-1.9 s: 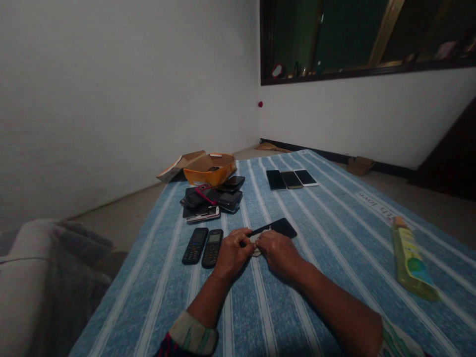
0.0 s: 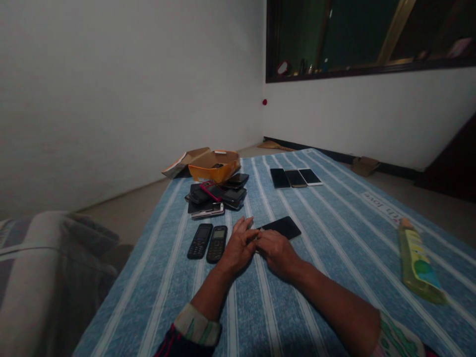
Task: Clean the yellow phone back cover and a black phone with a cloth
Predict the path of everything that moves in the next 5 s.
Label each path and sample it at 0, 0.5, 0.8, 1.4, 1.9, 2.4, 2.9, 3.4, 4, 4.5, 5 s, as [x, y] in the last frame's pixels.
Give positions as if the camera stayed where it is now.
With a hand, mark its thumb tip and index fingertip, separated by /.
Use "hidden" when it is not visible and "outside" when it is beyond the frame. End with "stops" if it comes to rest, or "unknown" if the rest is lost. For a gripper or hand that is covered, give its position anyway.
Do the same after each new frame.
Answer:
small whitish cloth: [258, 242] [259, 244] [257, 240] [256, 241] [258, 241] [257, 238] [258, 238] [257, 237] [255, 241] [259, 232] [280, 221]
left hand: [257, 242]/[262, 236] [255, 242]/[258, 243] [255, 241]/[258, 244] [256, 247]/[261, 246] [255, 240]/[257, 243] [253, 238]/[255, 233] [253, 235]/[254, 232] [253, 237]/[250, 226] [262, 249]/[256, 231] [263, 251]/[256, 231] [265, 253]/[256, 232]
right hand: [256, 246]/[252, 249] [261, 240]/[260, 240] [255, 247]/[256, 243] [259, 243]/[253, 243] [261, 240]/[257, 245] [261, 240]/[257, 246] [260, 238]/[255, 238] [262, 240]/[259, 247] [256, 239]/[254, 242] [268, 231]/[263, 236] [288, 220]/[283, 225]

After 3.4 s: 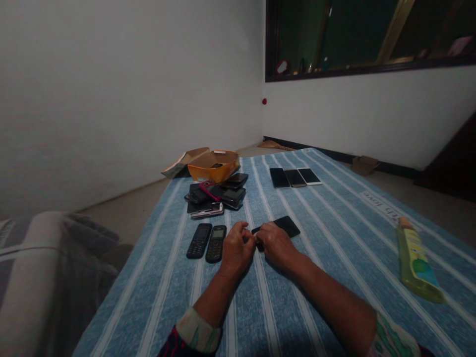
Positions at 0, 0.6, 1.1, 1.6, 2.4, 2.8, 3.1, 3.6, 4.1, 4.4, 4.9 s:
small whitish cloth: [256, 237] [254, 240] [258, 232] [279, 221] [275, 234] [265, 246] [257, 247] [287, 232] [287, 229] [289, 227] hidden
left hand: [252, 237]/[249, 225] [262, 249]/[255, 231] [262, 251]/[255, 231] [264, 252]/[255, 232] [263, 252]/[255, 230] [263, 260]/[255, 229] [259, 259]/[255, 228] [262, 250]/[255, 230] stops
right hand: [261, 239]/[258, 246] [255, 239]/[254, 242] [267, 231]/[263, 236] [287, 220]/[282, 225] [282, 237]/[279, 241] [272, 248]/[271, 254] [261, 251]/[261, 256] [298, 231]/[293, 234] [296, 230]/[291, 234] [300, 228]/[295, 231] [285, 214]/[282, 215]

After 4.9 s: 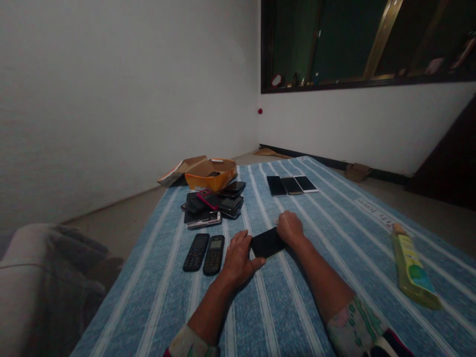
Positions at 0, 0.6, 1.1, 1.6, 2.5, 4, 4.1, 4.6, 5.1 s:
left hand: [261, 262]/[255, 239] [260, 259]/[253, 231] [261, 261]/[252, 233] [261, 258]/[254, 234] [261, 260]/[254, 237] [268, 260]/[256, 246] [268, 259]/[255, 246] [279, 272]/[270, 255] [272, 263]/[259, 228]
right hand: [284, 223]/[281, 223] [254, 238]/[251, 239] [262, 237]/[257, 239] [259, 237]/[253, 239] [298, 229]/[293, 231] [298, 230]/[295, 231] [298, 231]/[294, 232] [288, 234]/[282, 236] [285, 229]/[279, 232]

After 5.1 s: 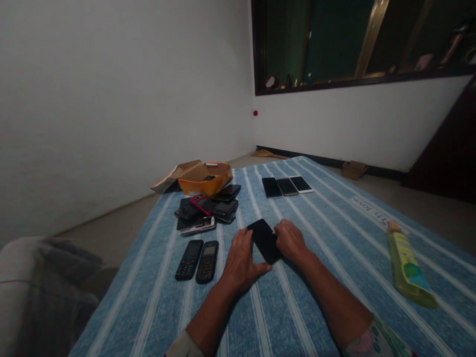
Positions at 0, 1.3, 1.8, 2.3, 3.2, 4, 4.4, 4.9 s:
small whitish cloth: [274, 232] hidden hidden hidden [286, 238] stops
left hand: [267, 268]/[254, 232] [277, 269]/[255, 222] [276, 267]/[256, 221] [276, 265]/[255, 221] [277, 259]/[252, 225] [269, 260]/[262, 228] [269, 253]/[258, 226] [268, 253]/[258, 226]
right hand: [280, 232]/[275, 235] [281, 240]/[279, 242] [282, 240]/[279, 243] [255, 220]/[257, 220] [290, 238]/[285, 241] [288, 236]/[285, 241] [289, 240]/[283, 244] [286, 237]/[282, 240]

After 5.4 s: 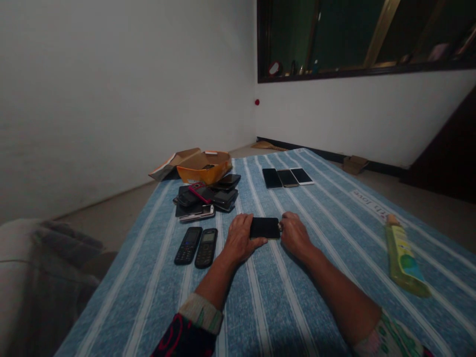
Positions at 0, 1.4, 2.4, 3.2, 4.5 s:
small whitish cloth: [280, 226] [278, 228] [275, 220] [276, 232] [270, 234]
right hand: [285, 228]/[279, 231] [285, 229]/[278, 232] [280, 220]/[275, 224] [285, 233]/[280, 239] [273, 236]/[272, 241]

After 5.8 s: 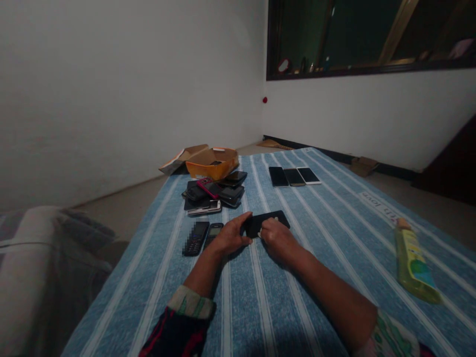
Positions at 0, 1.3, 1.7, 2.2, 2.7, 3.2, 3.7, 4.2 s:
small whitish cloth: [260, 233] [252, 235] [269, 230] [269, 230] [290, 222] hidden hidden hidden
left hand: [249, 242]/[254, 213] [249, 245]/[256, 214] [256, 242]/[255, 213] [260, 240]/[255, 213] [260, 240]/[256, 213] [260, 242]/[256, 214] [261, 242]/[251, 207] [261, 242]/[247, 205]
right hand: [264, 235]/[263, 242] [255, 238]/[254, 243] [274, 231]/[271, 237] [276, 232]/[274, 237] [297, 222]/[293, 226] [286, 213]/[282, 214] [273, 216]/[269, 218] [259, 221]/[254, 222]

